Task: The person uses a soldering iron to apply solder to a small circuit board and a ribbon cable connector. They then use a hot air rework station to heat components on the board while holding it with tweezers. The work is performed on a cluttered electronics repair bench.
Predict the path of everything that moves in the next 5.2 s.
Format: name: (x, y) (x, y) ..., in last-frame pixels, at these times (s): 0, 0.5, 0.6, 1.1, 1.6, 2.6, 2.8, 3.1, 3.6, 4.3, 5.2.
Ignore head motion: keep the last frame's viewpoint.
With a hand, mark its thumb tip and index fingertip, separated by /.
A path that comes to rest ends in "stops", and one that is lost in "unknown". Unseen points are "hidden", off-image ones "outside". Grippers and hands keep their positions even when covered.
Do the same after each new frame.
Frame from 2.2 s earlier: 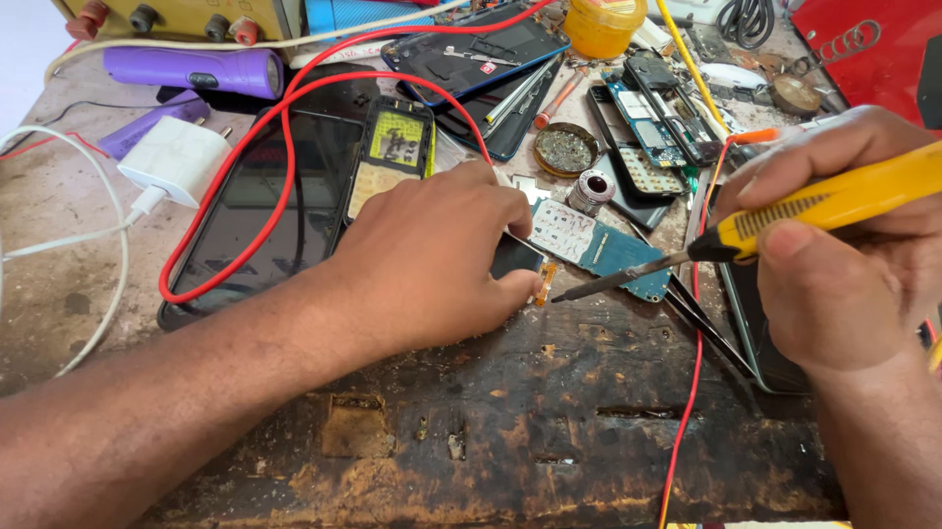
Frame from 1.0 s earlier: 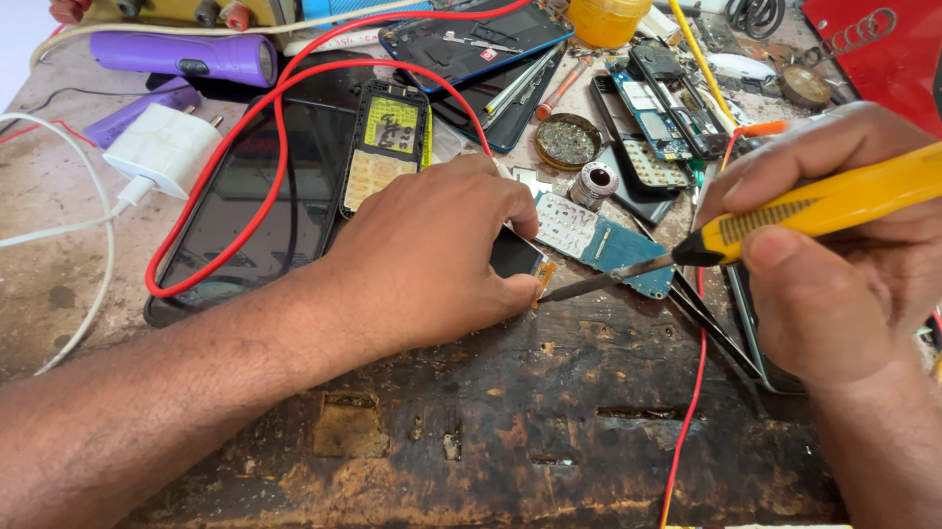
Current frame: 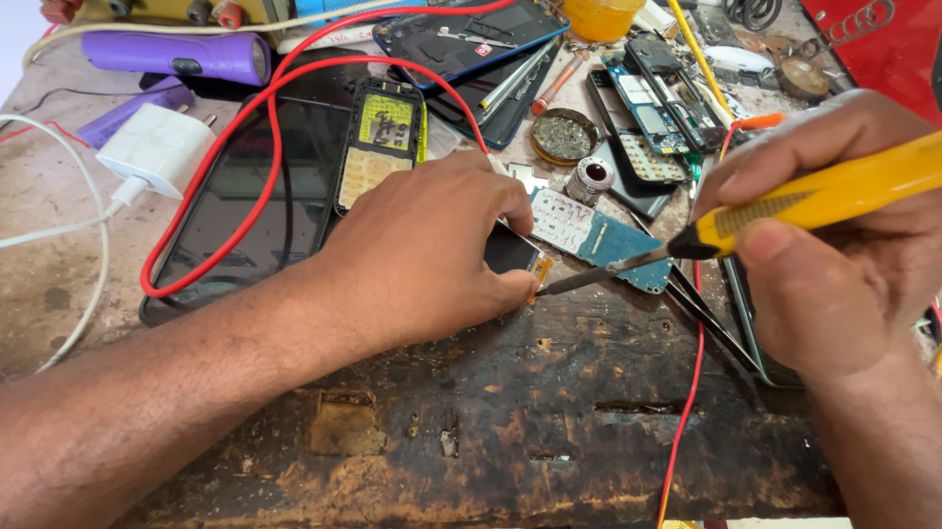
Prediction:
left hand: (525, 290)/(517, 225) (525, 291)/(517, 225) (524, 292)/(515, 228) (522, 289)/(515, 228) (522, 291)/(513, 229) (522, 284)/(508, 232) (519, 283)/(507, 230) (518, 282)/(504, 235) (513, 280)/(502, 235) (513, 277)/(500, 234) (518, 278)/(506, 228)
right hand: (766, 220)/(760, 196) (759, 223)/(757, 196) (766, 224)/(762, 192) (763, 222)/(762, 197) (762, 214)/(761, 189) (756, 212)/(754, 186) (752, 211)/(752, 187) (750, 210)/(750, 186) (752, 211)/(752, 187) (748, 209)/(744, 183) (752, 204)/(752, 181)

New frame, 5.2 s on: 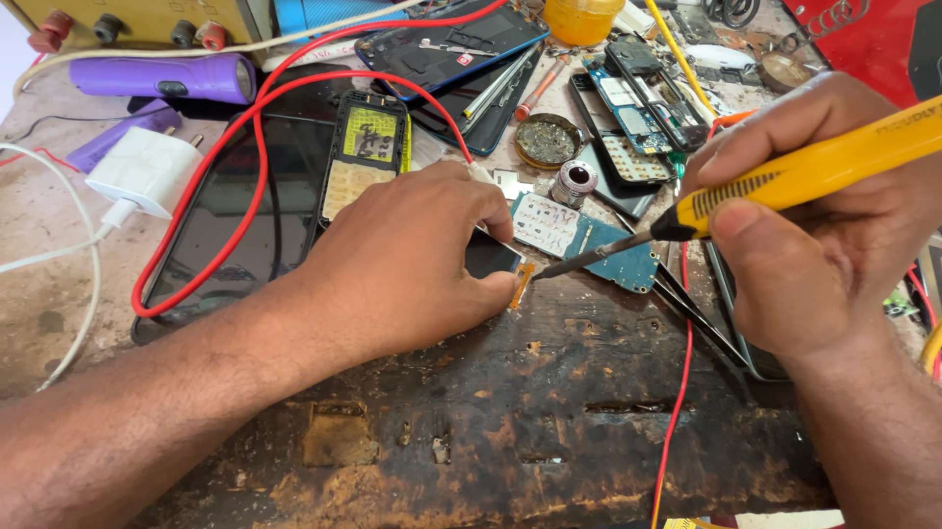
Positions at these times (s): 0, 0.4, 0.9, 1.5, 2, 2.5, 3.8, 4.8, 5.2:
left hand: (510, 282)/(496, 233) (502, 281)/(490, 240) (507, 275)/(489, 239) (517, 264)/(489, 245) (517, 265)/(486, 248) (515, 265)/(487, 245) (516, 258)/(486, 237) (511, 248)/(485, 236) (513, 249)/(479, 238)
right hand: (733, 201)/(734, 178) (732, 197)/(730, 177) (736, 194)/(730, 177) (735, 187)/(739, 171) (735, 191)/(734, 175) (733, 188)/(736, 167) (716, 199)/(728, 174) stops

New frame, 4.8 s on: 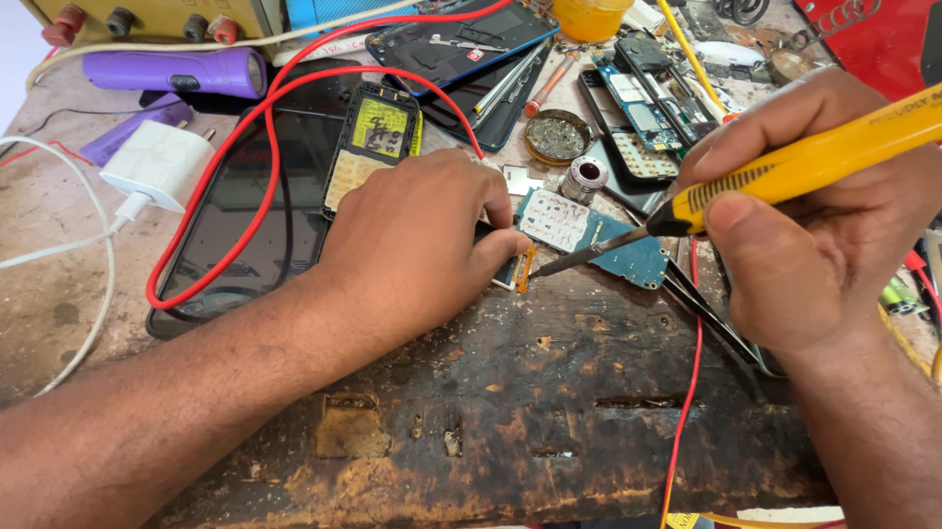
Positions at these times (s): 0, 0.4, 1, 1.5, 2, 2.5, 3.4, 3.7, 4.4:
yellow soldering iron: (764, 178) (768, 174) (765, 179) (764, 183) (766, 184) (925, 136) (847, 139) (771, 150) (764, 144)
small LCD screen with ribbon cable: (500, 266) (503, 266) (502, 265) (501, 264) (502, 265) (499, 216) (586, 202) (593, 217) (592, 234)
left hand: (519, 244)/(492, 232) (521, 245)/(487, 234) (519, 245)/(488, 231) (519, 245)/(488, 231) (518, 243)/(487, 233) (490, 194)/(501, 180) (556, 217)/(553, 204) (575, 226)/(579, 173) (560, 178)/(577, 170)
right hand: (728, 194)/(733, 177) (726, 189)/(734, 172) (728, 192)/(737, 174) (729, 198)/(737, 174) (730, 203)/(728, 183) (901, 154)/(864, 138) (778, 142)/(813, 89) (644, 181)/(716, 110) (658, 173)/(715, 115)

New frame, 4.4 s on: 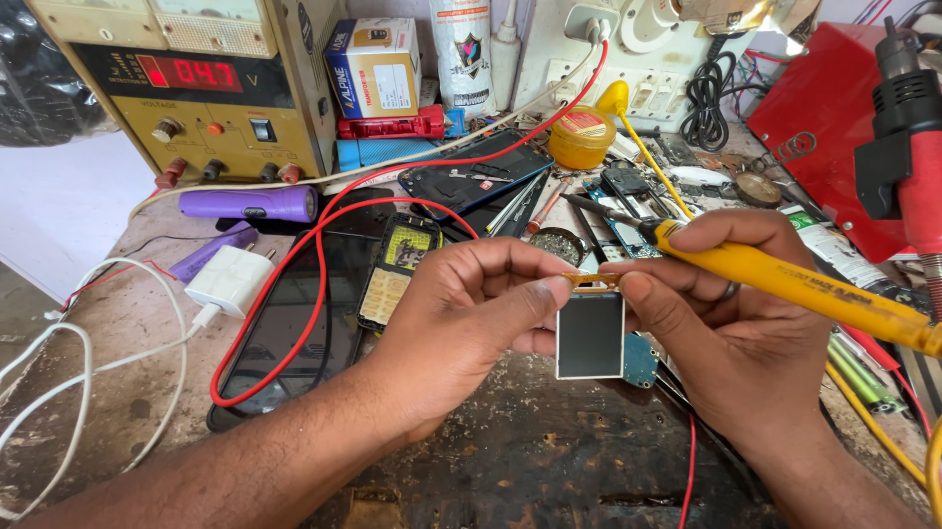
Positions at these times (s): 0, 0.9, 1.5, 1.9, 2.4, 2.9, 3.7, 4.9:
yellow soldering iron: (732, 260) (733, 262) (700, 275) (715, 269) (721, 268) (720, 284) (728, 270) (716, 277)
small LCD screen with ribbon cable: (590, 334) (586, 338) (564, 344) (575, 338) (582, 336) (573, 333) (564, 343) (546, 301)
left hand: (559, 286)/(574, 278) (558, 291)/(569, 283) (556, 283)/(559, 306) (541, 272)/(572, 291) (556, 302)/(576, 290) (549, 285)/(570, 280) (565, 303)/(579, 288) (524, 321)/(514, 297)
right hand: (645, 281)/(688, 235) (645, 284)/(690, 236) (594, 324)/(643, 251) (606, 314)/(662, 244) (613, 311)/(676, 244) (609, 323)/(672, 258) (627, 304)/(689, 243) (631, 299)/(668, 252)

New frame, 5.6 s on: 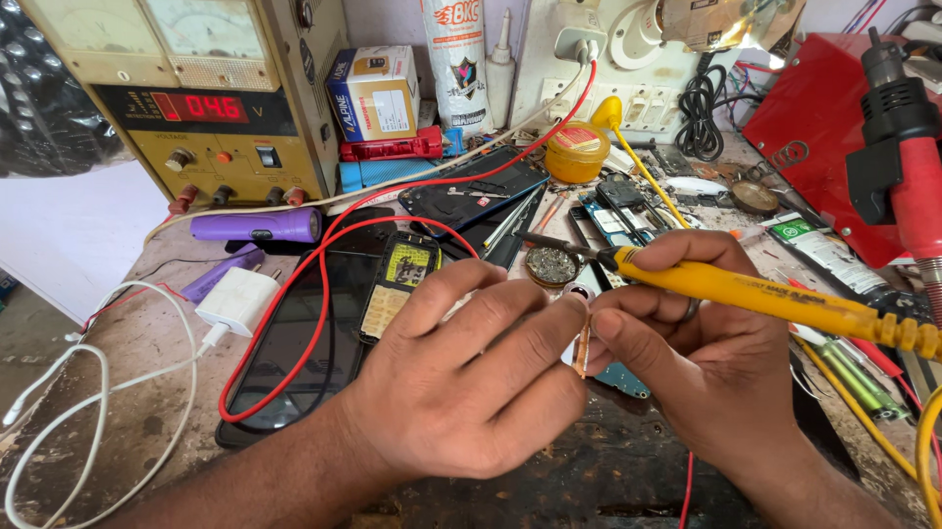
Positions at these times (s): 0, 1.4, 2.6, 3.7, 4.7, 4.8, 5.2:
yellow soldering iron: (699, 281) (705, 216) outside (833, 230) (823, 296) stops
small LCD screen with ribbon cable: (574, 344) (525, 365) (510, 361) (520, 362) (516, 317) stops
left hand: (567, 373)/(553, 369) (557, 428)/(532, 336) (534, 419)/(530, 346) (540, 414)/(536, 346) (527, 347)/(523, 282) stops
right hand: (611, 320)/(645, 261) (656, 221)/(663, 210) (777, 450)/(783, 429) (813, 224)/(817, 202) (775, 300)/(792, 281) stops

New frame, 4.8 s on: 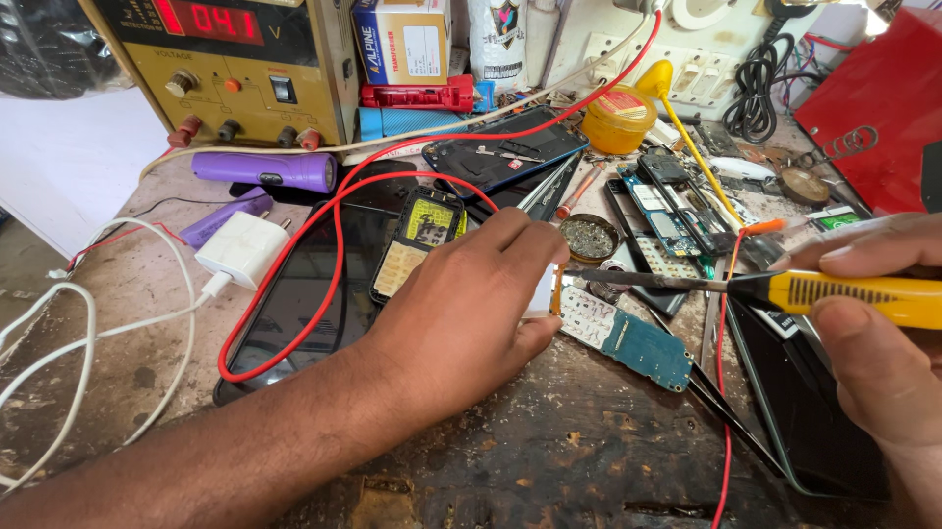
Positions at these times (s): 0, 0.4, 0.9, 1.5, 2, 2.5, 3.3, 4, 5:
yellow soldering iron: (880, 298) (878, 300) (898, 295) (910, 295) (917, 288) (920, 287) (921, 292) (920, 302) outside
small LCD screen with ribbon cable: (540, 294) (541, 291) (538, 276) (538, 270) (540, 273) (540, 272) (540, 273) (540, 272) (555, 275)
left hand: (547, 330)/(552, 256) (551, 326)/(553, 252) (560, 317)/(554, 242) (571, 309)/(570, 233) (574, 316)/(572, 236) (575, 316)/(573, 235) (575, 315)/(573, 233) (572, 314)/(573, 235) (586, 328)/(583, 240)
right hand: (830, 298)/(847, 284) (827, 304)/(846, 285) (851, 296)/(861, 278) (881, 303)/(874, 285) (892, 299)/(884, 279) (895, 295)/(883, 276) (899, 301)/(883, 284) (892, 299)/(876, 288) outside

